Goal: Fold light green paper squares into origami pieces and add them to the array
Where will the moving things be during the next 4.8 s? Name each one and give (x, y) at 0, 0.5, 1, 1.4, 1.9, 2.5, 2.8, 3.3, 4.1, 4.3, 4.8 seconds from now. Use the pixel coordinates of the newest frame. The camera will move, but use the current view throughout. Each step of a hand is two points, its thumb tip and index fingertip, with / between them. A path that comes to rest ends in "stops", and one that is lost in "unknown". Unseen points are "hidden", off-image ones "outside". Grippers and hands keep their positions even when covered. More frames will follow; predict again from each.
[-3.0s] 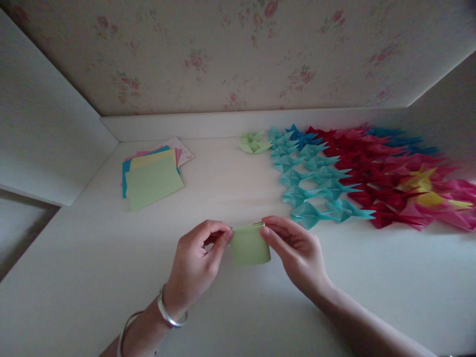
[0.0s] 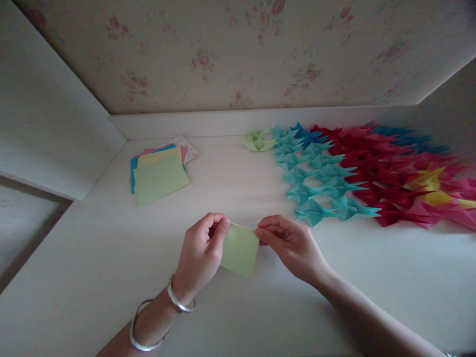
folded light green paper: (240, 249) (263, 252) (264, 253) (266, 262) (268, 261) (258, 245) (240, 216) (242, 210) stops
left hand: (230, 221)/(230, 229) (237, 228)/(244, 225) (242, 242)/(249, 230) (249, 251)/(256, 234) (249, 254)/(256, 232) (245, 233)/(250, 235) (229, 215)/(227, 216) (232, 222)/(222, 224) (241, 229)/(244, 219) (242, 230)/(245, 221) (247, 238)/(251, 230)
right hand: (256, 230)/(256, 230) (267, 218)/(268, 218) (270, 217)/(271, 220) (264, 220)/(265, 224) (264, 221)/(265, 224) (267, 214)/(263, 219) (276, 239)/(269, 218) (257, 242)/(252, 236) (268, 231)/(263, 231) (268, 224)/(263, 232) (268, 219)/(264, 227)

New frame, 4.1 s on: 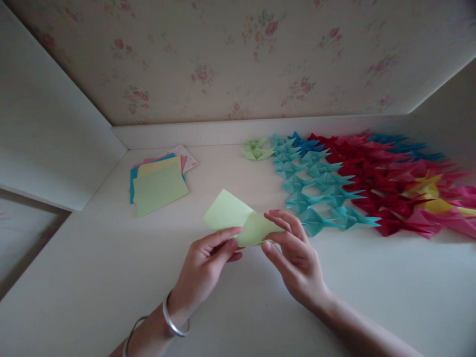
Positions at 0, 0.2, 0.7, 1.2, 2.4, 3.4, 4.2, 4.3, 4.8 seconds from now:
folded light green paper: (238, 219) (237, 220) (240, 220) (240, 221) (242, 226) (247, 240) (233, 222) (227, 216) (245, 243)
left hand: (239, 241)/(242, 230) (240, 242)/(244, 232) (245, 251)/(249, 242) (241, 247)/(245, 241) (243, 238)/(248, 250) (246, 251)/(251, 266) (233, 233)/(234, 247) (229, 229)/(229, 242) (230, 239)/(232, 220)
right hand: (266, 243)/(262, 243) (266, 236)/(261, 244) (267, 231)/(263, 239) (265, 234)/(269, 243) (262, 233)/(259, 242) (247, 249)/(249, 238) (251, 243)/(253, 239) (253, 242)/(256, 236) (267, 236)/(270, 214)

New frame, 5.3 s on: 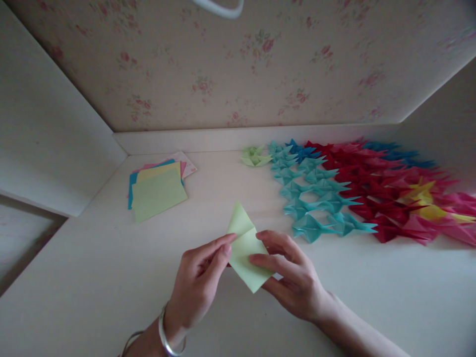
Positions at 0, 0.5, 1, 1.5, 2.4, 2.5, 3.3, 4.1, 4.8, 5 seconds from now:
folded light green paper: (248, 250) (243, 233) (248, 235) (249, 239) (252, 241) (252, 242) (249, 241) (249, 245) (247, 243) (246, 243)
left hand: (229, 247)/(237, 235) (237, 244)/(242, 236) (245, 254)/(247, 241) (246, 253)/(248, 246) (252, 258)/(255, 270) (254, 260)/(255, 272) (251, 258)/(251, 269) (256, 260)/(257, 275) stops
right hand: (258, 272)/(250, 261) (265, 247)/(261, 256) (268, 240)/(269, 251) (267, 241)/(272, 258) (268, 238)/(277, 239) (267, 238)/(277, 240) (254, 249)/(248, 258) (260, 241)/(266, 238) (244, 259)/(252, 294) (253, 248)/(255, 283)

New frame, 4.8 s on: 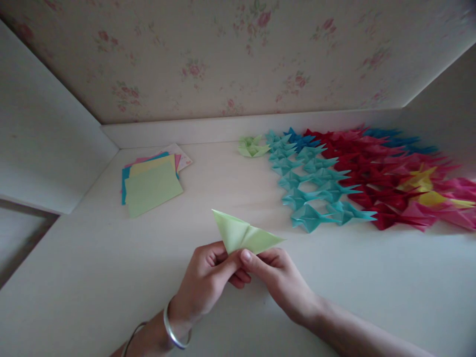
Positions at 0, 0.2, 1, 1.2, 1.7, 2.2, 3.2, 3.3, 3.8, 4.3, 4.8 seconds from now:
folded light green paper: (244, 235) (243, 235) (243, 236) (247, 237) (256, 256) (246, 261) (244, 253) (246, 245) (249, 254) stops
left hand: (249, 251)/(250, 267) (250, 251)/(252, 265) (245, 245)/(240, 275) (250, 250)/(243, 280) (253, 260)/(245, 284) (236, 241)/(237, 260) (231, 240)/(226, 232) (239, 250)/(237, 241) (256, 266)/(254, 249) stops
right hand: (241, 251)/(249, 286) (250, 240)/(252, 274) (250, 246)/(241, 276) (252, 241)/(246, 277) (277, 214)/(259, 221) (252, 243)/(240, 259) (249, 239)/(247, 258) (251, 237)/(250, 256) (251, 247)/(242, 233) (252, 248)/(244, 227) (252, 251)/(242, 230)

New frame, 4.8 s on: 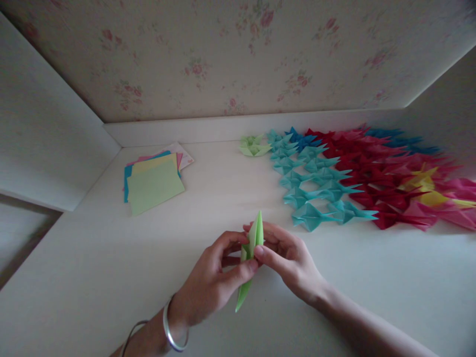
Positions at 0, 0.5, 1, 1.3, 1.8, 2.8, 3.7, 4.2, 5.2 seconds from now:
folded light green paper: (251, 255) (253, 253) (260, 252) (261, 250) (261, 261) (258, 274) (242, 263) (238, 260) (244, 254)
left hand: (257, 260)/(256, 247) (248, 253)/(252, 237) (263, 277)/(255, 235) (243, 237)/(247, 230) (242, 241)/(249, 239) (247, 246)/(249, 240) (244, 241)/(238, 228) (235, 235)/(236, 233) (248, 265)/(255, 251)
right hand: (254, 248)/(244, 227) (262, 241)/(251, 224) (255, 242)/(257, 221) (262, 247)/(256, 226) (263, 248)/(252, 244) (263, 270)/(240, 255) (264, 255)/(244, 255) (257, 260)/(247, 246) (268, 248)/(258, 244)

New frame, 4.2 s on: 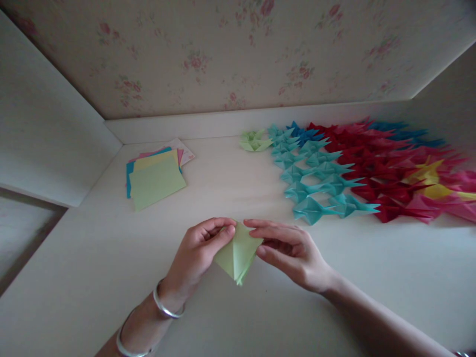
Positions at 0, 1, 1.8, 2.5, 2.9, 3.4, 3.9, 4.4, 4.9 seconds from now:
folded light green paper: (239, 252) (245, 246) (244, 243) (253, 238) (253, 234) (249, 239) (245, 247) (246, 254) (246, 251)
left hand: (236, 228)/(237, 226) (249, 256)/(256, 242) (250, 248)/(258, 251) (240, 237)/(249, 226) (239, 236)/(238, 216) (234, 234)/(240, 227) (235, 232)/(240, 221) (235, 229)/(237, 225) (238, 230)/(240, 221)
right hand: (258, 251)/(247, 238) (268, 240)/(259, 236) (257, 251)/(253, 248) (264, 224)/(261, 228) (264, 226)/(266, 227) (260, 231)/(257, 233) (256, 233)/(250, 239) (259, 230)/(248, 230) (256, 231)/(251, 233)

